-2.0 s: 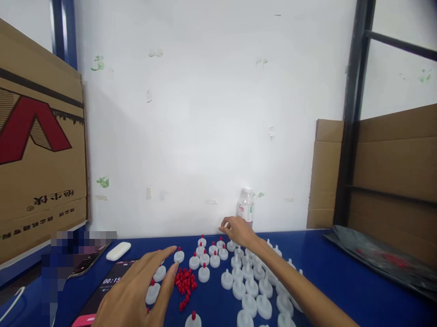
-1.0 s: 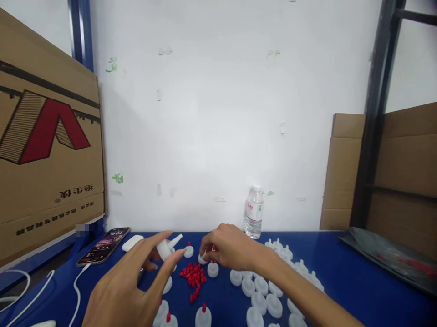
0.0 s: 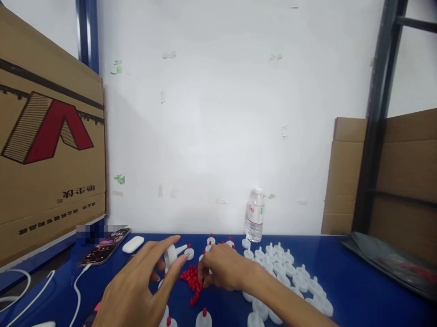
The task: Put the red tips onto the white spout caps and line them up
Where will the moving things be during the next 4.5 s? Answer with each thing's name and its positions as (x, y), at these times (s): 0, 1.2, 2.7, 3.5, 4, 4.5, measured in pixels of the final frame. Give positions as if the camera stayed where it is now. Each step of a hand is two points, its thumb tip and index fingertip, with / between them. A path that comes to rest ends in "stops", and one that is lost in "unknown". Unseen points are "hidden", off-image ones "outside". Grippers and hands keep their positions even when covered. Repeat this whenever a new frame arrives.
white spout cap: (172, 255) (172, 259) (221, 227) (220, 240) (220, 240) hidden
small red tip: (199, 282) (197, 249) (221, 219) (221, 233) hidden hidden
white spout cap: hidden hidden hidden (244, 242) (212, 235) (171, 255)
right hand: (209, 284)/(202, 284) (198, 252)/(195, 251) (218, 223)/(219, 222) (239, 236)/(241, 228) (217, 231)/(220, 232) (213, 265)/(206, 269)

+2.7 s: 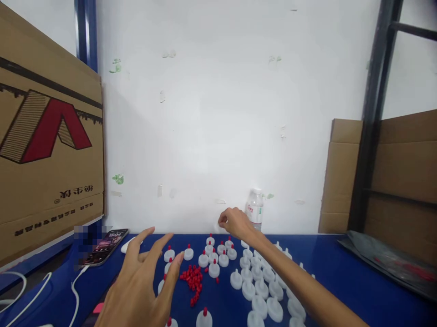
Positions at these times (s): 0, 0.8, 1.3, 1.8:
white spout cap: (221, 227) (220, 240) (220, 240) hidden
small red tip: (221, 220) (220, 234) hidden hidden
white spout cap: hidden (243, 242) (212, 235) (172, 256)
right hand: (217, 224)/(218, 222) (238, 236)/(240, 229) (217, 231)/(220, 233) (213, 266)/(206, 270)

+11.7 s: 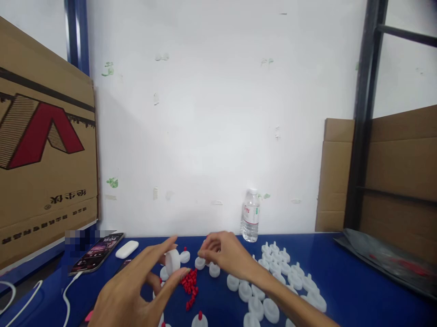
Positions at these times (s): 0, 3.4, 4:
left hand: (182, 263)/(175, 241) (183, 262)/(185, 250) (179, 266)/(178, 244)
right hand: (199, 255)/(201, 257) (194, 249)/(186, 264) (203, 290)/(199, 290)

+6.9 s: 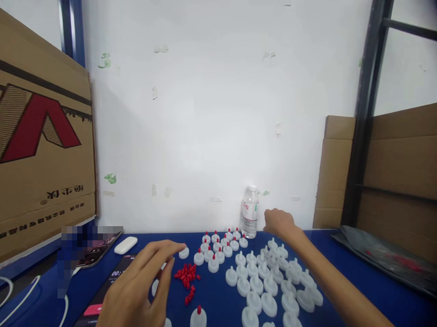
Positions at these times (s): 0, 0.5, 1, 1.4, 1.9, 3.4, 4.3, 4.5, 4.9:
white spout cap: (272, 244) (249, 231) (170, 265) (166, 257) (174, 258) (173, 265) (192, 245) stops
small red tip: hidden hidden hidden (195, 272) (199, 248) (190, 254) (192, 238) stops
white spout cap: hidden hidden hidden hidden hidden hidden hidden (251, 248) (198, 254)
left hand: (174, 262)/(182, 247) (176, 262)/(182, 248) (184, 266)/(180, 237) (181, 258)/(170, 243) (179, 261)/(176, 239) (181, 271)/(179, 248) (165, 262)/(174, 240) (165, 263)/(176, 245) (187, 271)/(187, 237)
right hand: (258, 223)/(261, 218) (244, 228)/(246, 228) (199, 232)/(189, 241) (198, 275)/(196, 272) (204, 249)/(197, 244) (182, 259)/(189, 263) (224, 222)/(223, 223) (250, 247)/(250, 246) (209, 240)/(206, 245)

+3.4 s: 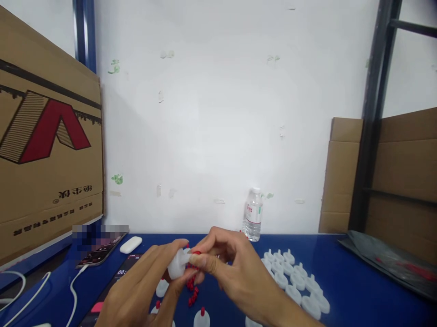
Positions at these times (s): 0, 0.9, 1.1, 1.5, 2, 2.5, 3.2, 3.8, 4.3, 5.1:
white spout cap: (178, 264) (196, 245) stops
small red tip: (196, 253) (197, 238) stops
white spout cap: hidden hidden (255, 250) (203, 254) (166, 250) (173, 255) (180, 258) (188, 263) (193, 264) hidden
small red tip: hidden hidden hidden hidden hidden (199, 267) (198, 243) (201, 251) hidden hidden
left hand: (187, 271)/(185, 248) (171, 260)/(179, 240) (171, 262)/(181, 245) (192, 271)/(192, 237) (174, 257)/(169, 227) (177, 259)/(177, 234) (181, 262)/(181, 243) (192, 275)/(190, 246) unknown
right hand: (188, 258)/(194, 262) (228, 224)/(227, 224) (254, 249)/(254, 248) (213, 241)/(211, 246) (204, 291)/(196, 285) (202, 265)/(198, 270) (198, 234)/(193, 245) (200, 239)/(199, 275) (204, 238)/(210, 265) (236, 252)/(244, 257)

